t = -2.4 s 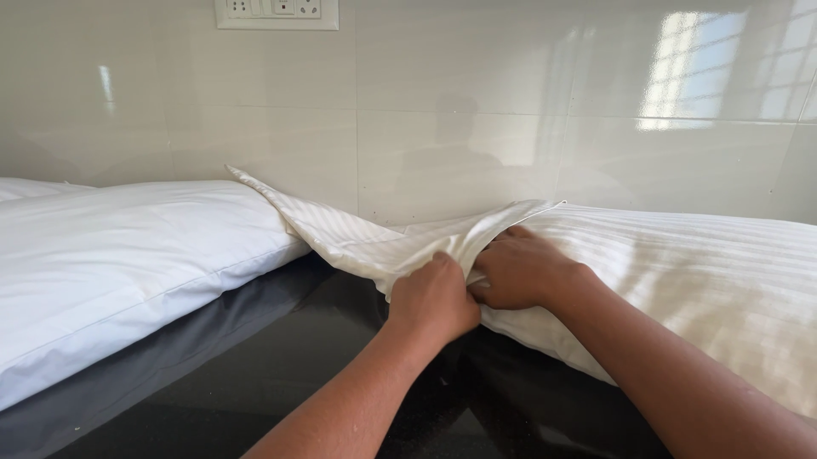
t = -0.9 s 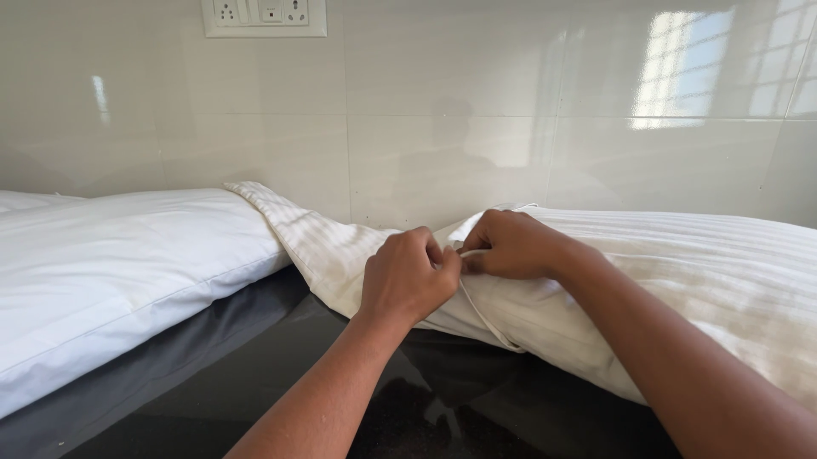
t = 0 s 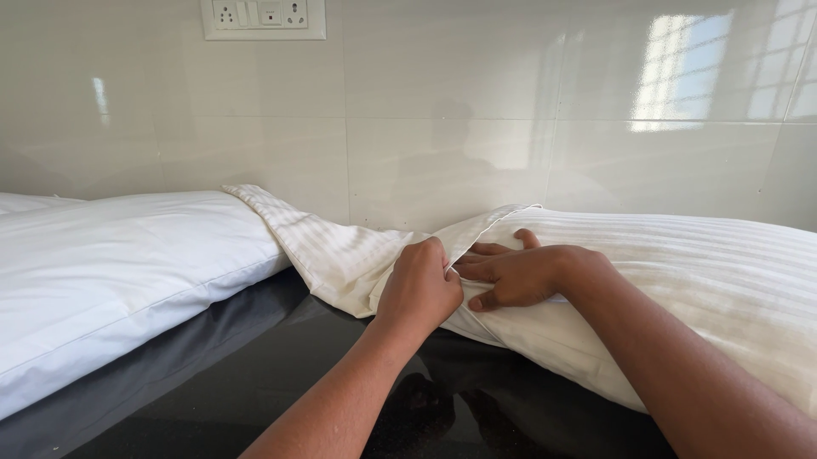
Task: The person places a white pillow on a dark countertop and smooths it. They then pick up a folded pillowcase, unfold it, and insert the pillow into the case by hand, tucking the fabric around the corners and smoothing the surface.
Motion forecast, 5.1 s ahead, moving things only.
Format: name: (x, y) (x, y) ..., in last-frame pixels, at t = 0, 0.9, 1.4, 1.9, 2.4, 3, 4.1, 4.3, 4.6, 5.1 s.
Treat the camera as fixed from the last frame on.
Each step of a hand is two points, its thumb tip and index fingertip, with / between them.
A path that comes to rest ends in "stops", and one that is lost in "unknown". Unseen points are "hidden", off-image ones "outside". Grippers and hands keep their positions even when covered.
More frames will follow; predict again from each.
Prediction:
white striped pillow: (670, 303) (670, 304) (672, 301) (663, 294) (659, 303) (661, 305) (642, 299) (641, 290) (634, 284) (625, 278)
cream striped pillowcase: (383, 270) (389, 268) (399, 268) (396, 260) (378, 278) (385, 280) (379, 295) (373, 286) (375, 286) (371, 279)
left hand: (448, 274)/(440, 271) (482, 295)/(465, 285) (478, 340)/(459, 338) (523, 333)/(513, 339) (482, 252)/(482, 259) (480, 253)/(457, 250) (483, 308)/(472, 296) (480, 303)/(470, 294) stops
right hand: (471, 308)/(452, 275) (488, 297)/(491, 292) (500, 292)/(508, 264) (500, 233)/(494, 215) (480, 278)/(482, 259) (494, 303)/(495, 282) (511, 226)/(526, 237) (511, 221)/(535, 242) (510, 222)/(540, 242) (514, 227)/(548, 237)

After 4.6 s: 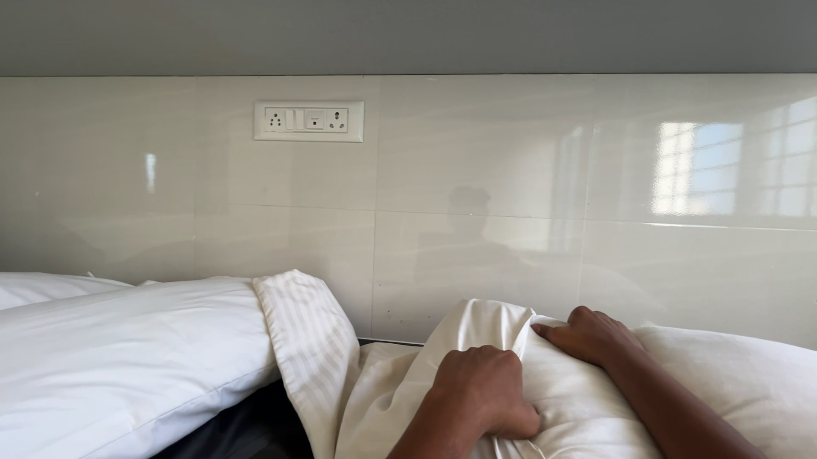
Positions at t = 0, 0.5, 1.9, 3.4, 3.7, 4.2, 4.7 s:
white striped pillow: (670, 405) (660, 397) (672, 442) (680, 451) (675, 446) (650, 439) (656, 433)
cream striped pillowcase: (396, 395) (392, 387) (382, 417) (413, 410) (422, 409) (412, 391) (409, 381)
left hand: (510, 420)/(497, 406) (508, 420)/(493, 411) (493, 290)/(495, 291) (613, 388)/(590, 373) (562, 419)/(549, 417) (513, 363)/(503, 371) (489, 365)/(483, 366)
right hand: (532, 326)/(565, 348) (537, 331)/(573, 342) (518, 332)/(559, 330) (531, 343)/(541, 335) (560, 336)/(565, 328) (542, 406)/(527, 356) (526, 452)/(502, 352)

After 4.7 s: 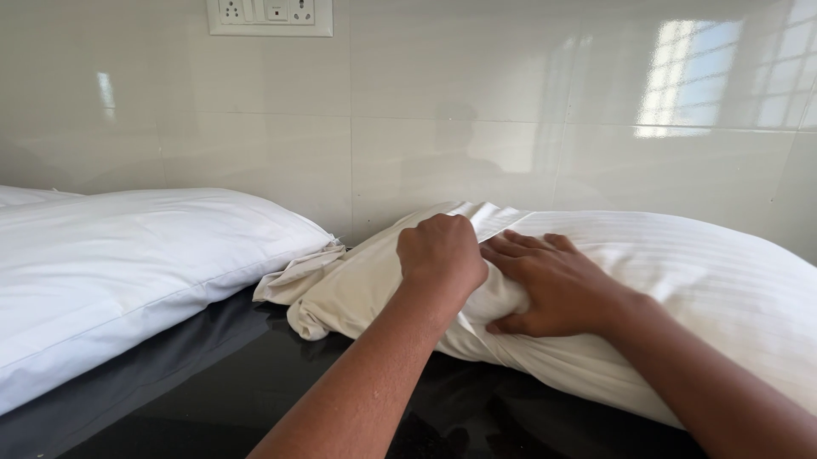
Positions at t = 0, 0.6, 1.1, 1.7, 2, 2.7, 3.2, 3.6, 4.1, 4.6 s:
white striped pillow: (619, 312) (629, 304) (632, 294) (619, 296) (610, 299) (609, 290) (600, 296) (590, 299) (551, 292) (533, 292)
cream striped pillowcase: (383, 278) (395, 268) (407, 259) (393, 268) (388, 270) (419, 262) (412, 262) (414, 264) (367, 259) (346, 260)
left hand: (463, 261)/(457, 262) (492, 309)/(456, 293) (505, 287)/(488, 286) (508, 266)/(492, 278) (483, 258)/(471, 266) (555, 301)/(552, 309) (547, 282)/(524, 303) (532, 330)/(501, 332) (450, 295)/(432, 293) (424, 300)/(405, 294)
right hand: (496, 336)/(477, 248) (492, 301)/(478, 251) (522, 252)/(514, 244) (489, 290)/(475, 265) (480, 294)/(466, 270) (532, 284)/(526, 298) (526, 285)/(513, 266) (550, 341)/(519, 265) (467, 297)/(452, 281) (434, 299)/(428, 276)

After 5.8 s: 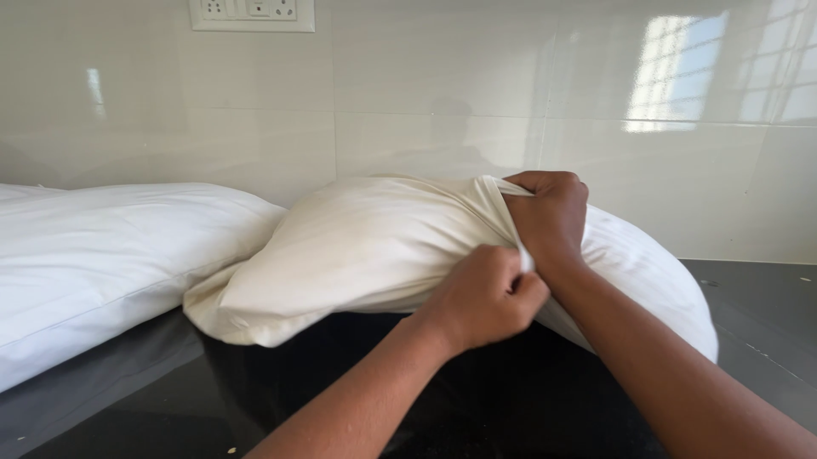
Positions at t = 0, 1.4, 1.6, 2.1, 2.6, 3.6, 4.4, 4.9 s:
white striped pillow: (511, 261) (531, 287) (531, 287) (531, 287) (531, 287) (544, 313) (530, 308) (528, 311)
cream striped pillowcase: (357, 252) (347, 261) (345, 266) (351, 269) (361, 277) (360, 301) (318, 296) (336, 271)
left hand: (538, 285)/(508, 306) (504, 304)/(487, 314) (447, 225)/(437, 238) (441, 245)/(422, 218) (514, 221)/(463, 210) (492, 255)/(472, 249) (455, 181)/(451, 178) (547, 177)/(536, 176)
right hand: (500, 198)/(499, 188) (466, 248)/(488, 258) (469, 224)/(474, 232) (497, 227)/(511, 247) (493, 287)/(516, 289) (493, 230)/(535, 227) (475, 217)/(507, 223) (493, 217)/(492, 219)

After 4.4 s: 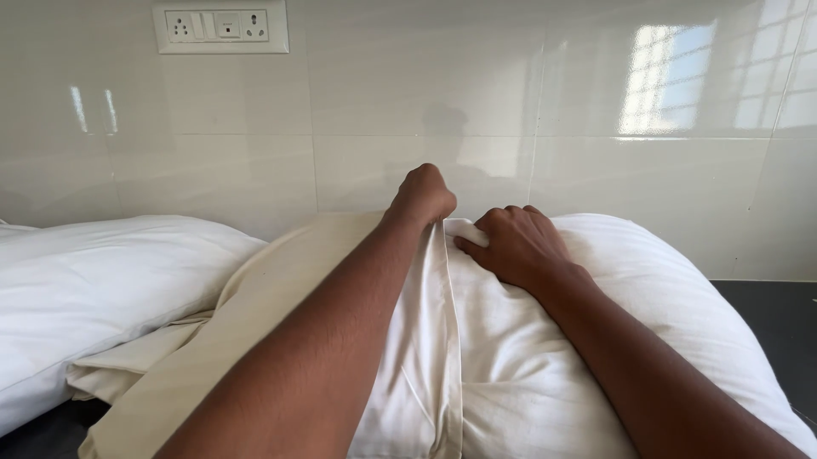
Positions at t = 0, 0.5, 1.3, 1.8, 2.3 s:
cream striped pillowcase: (300, 325) (318, 299) (330, 302) (336, 308) (347, 306)
left hand: (437, 204)/(433, 200) (527, 199)/(516, 198) (534, 222)/(537, 220) (493, 267)/(462, 255) (476, 270)/(455, 265)
right hand: (456, 241)/(488, 247) (475, 240)/(475, 241) (469, 252)/(463, 246) (477, 243)/(474, 240) (492, 280)/(493, 273)

